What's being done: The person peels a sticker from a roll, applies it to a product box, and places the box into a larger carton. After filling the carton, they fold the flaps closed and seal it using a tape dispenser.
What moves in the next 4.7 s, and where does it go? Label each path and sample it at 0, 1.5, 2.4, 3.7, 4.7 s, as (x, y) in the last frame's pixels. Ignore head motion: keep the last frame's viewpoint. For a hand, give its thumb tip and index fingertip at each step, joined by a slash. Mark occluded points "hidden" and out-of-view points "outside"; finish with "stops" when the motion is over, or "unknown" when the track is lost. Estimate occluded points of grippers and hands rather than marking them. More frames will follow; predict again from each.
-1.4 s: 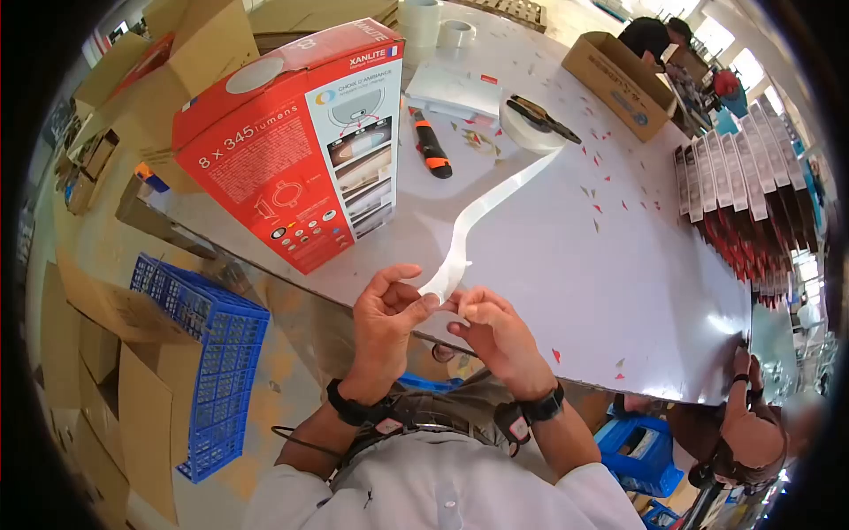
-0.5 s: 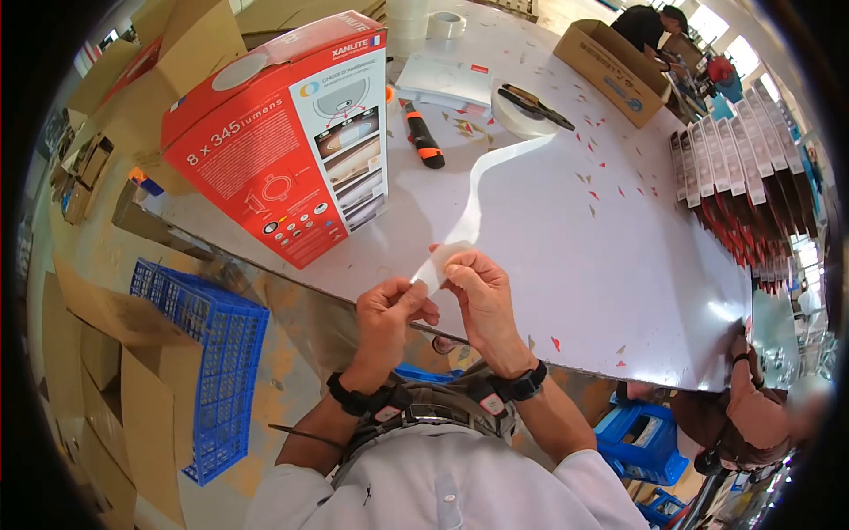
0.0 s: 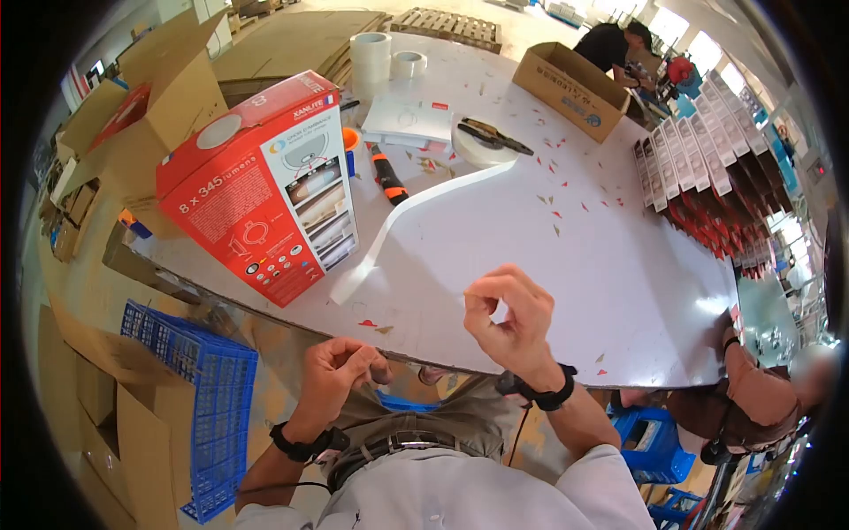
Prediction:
red Xanlite product box: (263, 193) (263, 193) (263, 212) (253, 210) (260, 202)
small clear round sticker: (463, 294) (408, 317) (251, 146) (242, 153) hidden
left hand: (371, 348)/(379, 357) (394, 317)/(387, 314) (236, 151)/(237, 118) (225, 161)/(225, 128) (229, 165)/(229, 127)
right hand: (471, 295)/(472, 298) (418, 317)/(423, 316) (262, 141)/(256, 157) (262, 134)/(257, 154) (260, 122)/(275, 81)

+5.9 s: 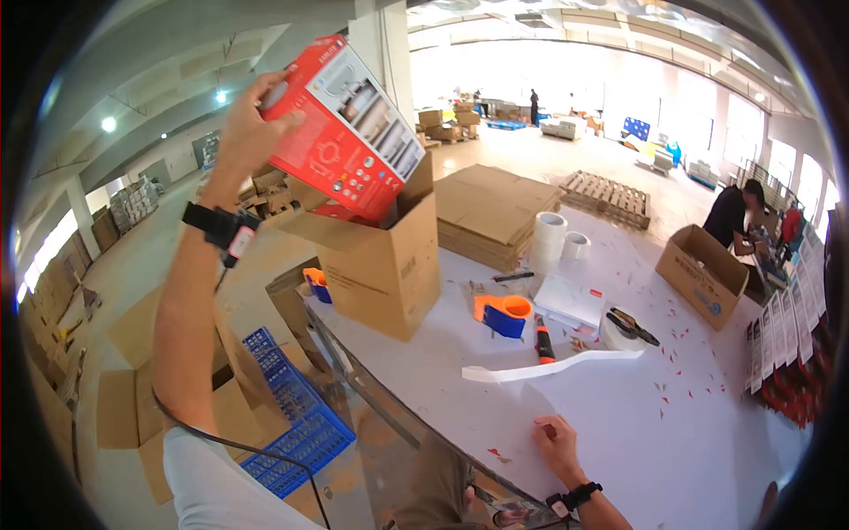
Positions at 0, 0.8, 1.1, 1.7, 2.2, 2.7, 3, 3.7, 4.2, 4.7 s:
red Xanlite product box: (345, 130) (390, 144) (382, 182) (368, 210) stops
left hand: (297, 115)/(288, 71) (362, 99)/(369, 83) (366, 171)/(369, 149) (346, 165)/(352, 155) (510, 408)/(511, 406) (568, 325)/(570, 320) (559, 291)/(567, 273) (560, 305)/(563, 277) stops
right hand: (535, 429)/(536, 422) (534, 428)/(534, 425) (535, 430)/(534, 427) (537, 430)/(537, 426) (557, 458)/(556, 454) (594, 496)/(596, 492) stops

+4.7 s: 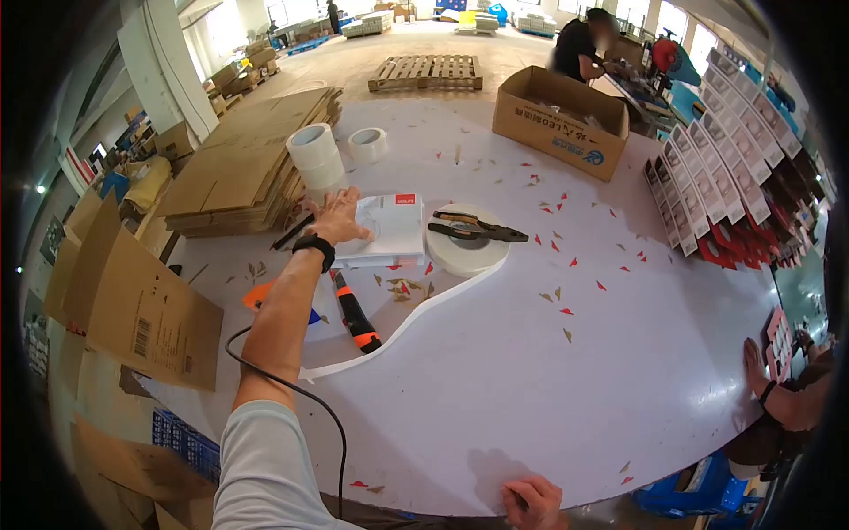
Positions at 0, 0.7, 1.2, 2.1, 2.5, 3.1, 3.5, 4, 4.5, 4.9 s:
white paper leaflet: (385, 223) (405, 198) (476, 457) (528, 418) (524, 420) (539, 400) (525, 418) (543, 402) (537, 411) (537, 404)
left hand: (367, 240)/(356, 200) (353, 218)/(347, 213) (423, 483)/(427, 491) (370, 477)/(354, 465) (370, 472)/(360, 466) stops
right hand: (510, 490)/(510, 484) (507, 492)/(510, 491) (536, 496)/(520, 480) (580, 445)/(580, 445) (579, 447)/(575, 450) (587, 447)/(590, 443) (579, 454)/(581, 455) (588, 443)/(588, 445) (585, 448)/(580, 448) (588, 438)/(583, 439)

